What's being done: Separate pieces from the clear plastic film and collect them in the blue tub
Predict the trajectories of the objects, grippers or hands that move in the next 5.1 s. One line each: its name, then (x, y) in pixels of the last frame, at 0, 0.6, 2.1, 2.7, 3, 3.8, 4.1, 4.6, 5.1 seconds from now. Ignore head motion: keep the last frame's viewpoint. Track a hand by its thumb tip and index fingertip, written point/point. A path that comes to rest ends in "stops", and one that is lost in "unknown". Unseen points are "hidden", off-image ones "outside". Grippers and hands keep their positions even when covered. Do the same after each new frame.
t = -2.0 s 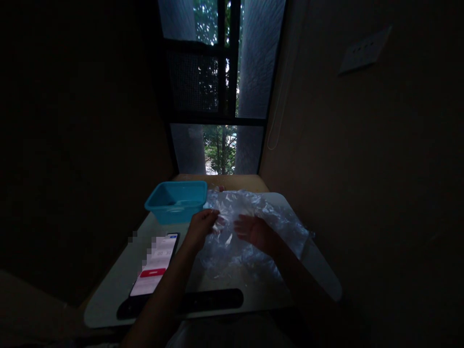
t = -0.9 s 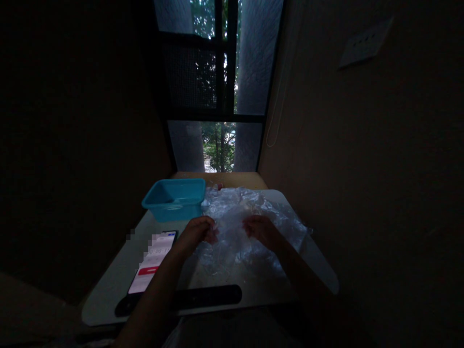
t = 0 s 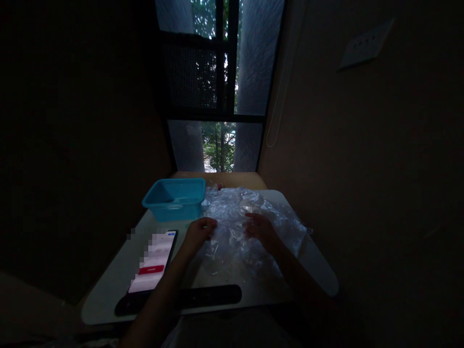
right hand: (245, 225)/(245, 216) (228, 224)/(227, 224) (236, 228)/(236, 233) (234, 220)/(235, 227) (231, 226)/(240, 229) (229, 222)/(229, 227) (226, 223)/(224, 226) (229, 219)/(232, 223) (229, 222)/(233, 225)

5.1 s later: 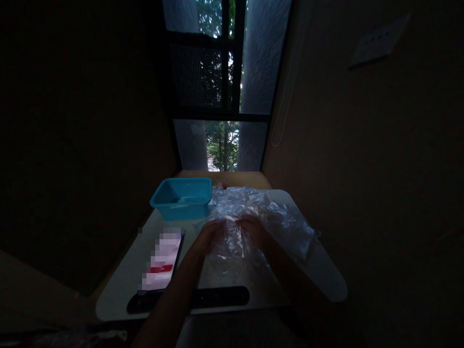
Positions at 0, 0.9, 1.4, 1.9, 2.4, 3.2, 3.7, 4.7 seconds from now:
left hand: (224, 223)/(227, 222) (225, 224)/(221, 230) (226, 224)/(227, 227) (226, 223)/(227, 227) (229, 224)/(230, 228) (226, 224)/(230, 222) stops
right hand: (236, 222)/(239, 226) (229, 226)/(227, 229) (231, 226)/(228, 226) (234, 230)/(236, 234) (237, 227)/(240, 232) (237, 225)/(240, 230) stops

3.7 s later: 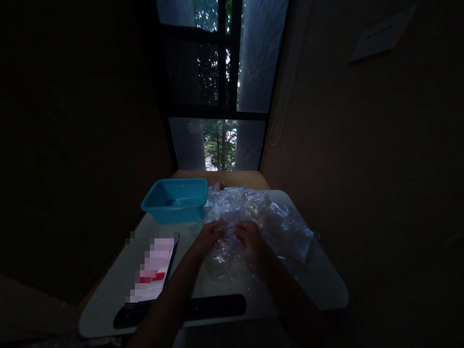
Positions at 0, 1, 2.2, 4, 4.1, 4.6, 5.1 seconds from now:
left hand: (226, 230)/(228, 225) (223, 228)/(226, 227) (219, 230)/(220, 229) (229, 229)/(224, 235) stops

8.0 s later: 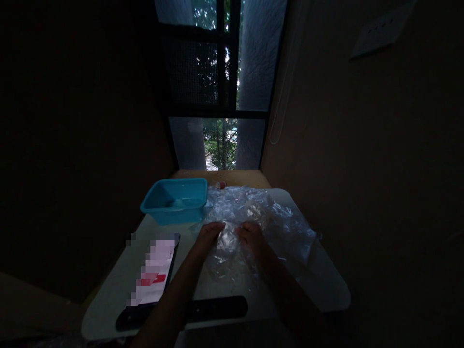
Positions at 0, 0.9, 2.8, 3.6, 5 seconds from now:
right hand: (237, 229)/(242, 238) (230, 233)/(229, 234) unknown

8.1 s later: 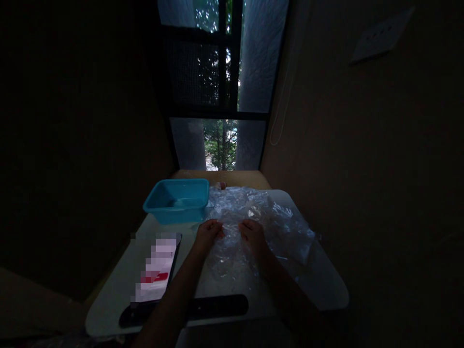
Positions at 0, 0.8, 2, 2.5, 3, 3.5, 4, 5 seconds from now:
clear plastic film sheet: (254, 233) (254, 231) (254, 220) (254, 220) (254, 220) (256, 227) stops
small clear plastic piece: (233, 230) (223, 193) hidden hidden (180, 204) stops
left hand: (223, 223)/(222, 228) (214, 211)/(217, 216) (156, 206)/(157, 196) (156, 204)/(157, 196) (153, 201)/(155, 192) (226, 213)/(229, 208) (231, 220)/(236, 216) (228, 209)/(232, 211)
right hand: (239, 225)/(243, 232) (233, 200)/(235, 206) unknown

